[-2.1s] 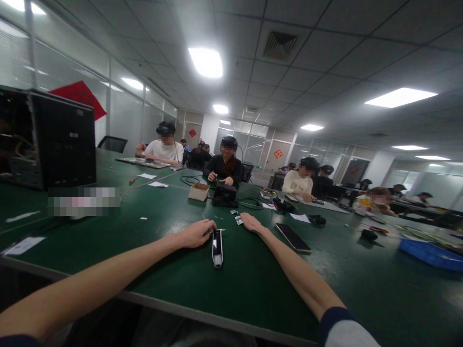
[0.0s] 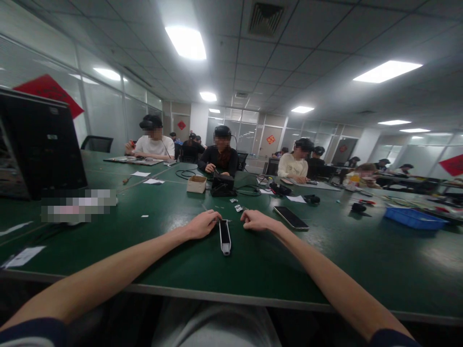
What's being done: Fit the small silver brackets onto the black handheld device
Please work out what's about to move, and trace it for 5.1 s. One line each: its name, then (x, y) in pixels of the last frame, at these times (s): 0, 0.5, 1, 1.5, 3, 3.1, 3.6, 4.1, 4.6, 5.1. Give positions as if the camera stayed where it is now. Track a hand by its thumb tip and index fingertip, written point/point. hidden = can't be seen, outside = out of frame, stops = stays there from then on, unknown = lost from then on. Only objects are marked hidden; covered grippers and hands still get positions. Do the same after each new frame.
right hand: (247, 227)/(242, 222) (234, 223)/(231, 216) (232, 224)/(231, 218) (228, 226)/(227, 219) (260, 217)/(258, 213) (259, 215)/(257, 212) (225, 215)/(225, 212) (224, 217)/(224, 214) (231, 223)/(231, 223) (230, 223)/(229, 224)

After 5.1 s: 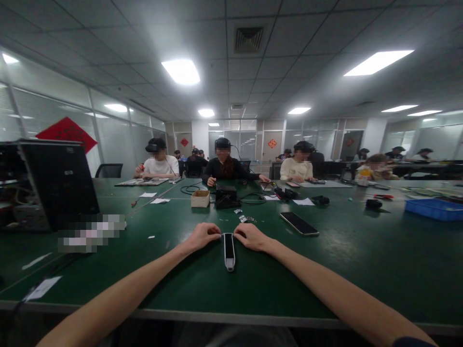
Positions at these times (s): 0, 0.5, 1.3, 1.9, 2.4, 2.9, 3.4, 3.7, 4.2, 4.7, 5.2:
right hand: (235, 235)/(235, 236) (234, 235)/(234, 237) (255, 220)/(254, 220) (254, 218)/(255, 220) (238, 233)/(236, 234) stops

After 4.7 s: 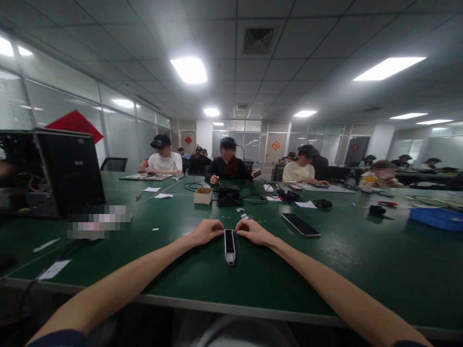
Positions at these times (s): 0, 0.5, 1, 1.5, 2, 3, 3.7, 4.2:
right hand: (237, 232)/(236, 232) (238, 233)/(238, 233) (238, 233)/(237, 231) (236, 233)/(234, 231) (242, 227)/(240, 224) (263, 223)/(262, 224) (267, 226)/(269, 221) (261, 229)/(265, 229)

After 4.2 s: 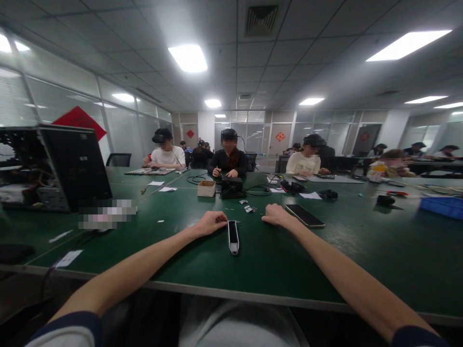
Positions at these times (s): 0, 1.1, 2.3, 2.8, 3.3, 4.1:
right hand: (264, 220)/(268, 220) (240, 225)/(239, 222) (238, 223)/(237, 218) (263, 214)/(261, 214) (272, 221)/(275, 221) (233, 219)/(230, 219)

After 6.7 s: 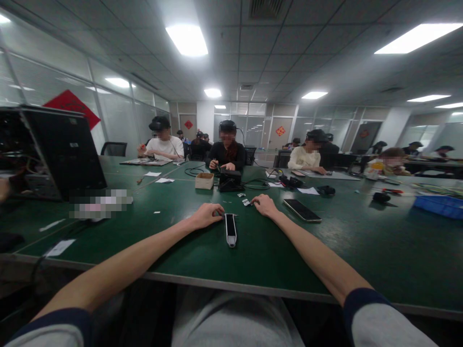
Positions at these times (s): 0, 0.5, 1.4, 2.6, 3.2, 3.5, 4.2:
black and silver handheld device: (231, 229) (230, 230) (231, 230) (231, 230) (234, 229) (240, 231) (238, 234)
right hand: (255, 203)/(252, 203) (255, 203)/(256, 204) (256, 200)/(254, 200) (238, 212)/(238, 211) (236, 216)/(235, 217) (237, 218)/(235, 219) (237, 219)/(235, 221)

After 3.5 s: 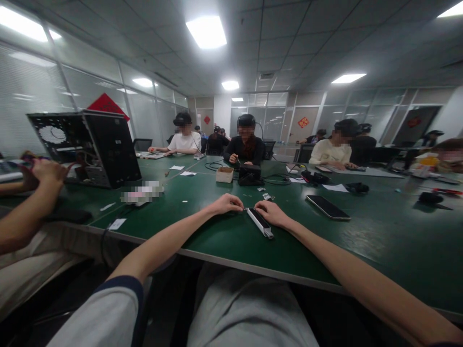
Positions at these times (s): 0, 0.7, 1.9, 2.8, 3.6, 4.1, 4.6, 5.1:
left hand: (243, 212)/(243, 210) (243, 210)/(241, 210) (244, 208)/(244, 208) (244, 209)/(244, 209) (245, 210)/(245, 209) (247, 204)/(248, 199) (248, 205)/(249, 203) (240, 208)/(242, 206)
right hand: (257, 210)/(255, 212) (257, 211)/(255, 213) (275, 196)/(272, 194) (273, 199)/(277, 197) (276, 200)/(280, 200) (250, 199)/(252, 197) (250, 203)/(252, 201) (260, 208)/(259, 208)

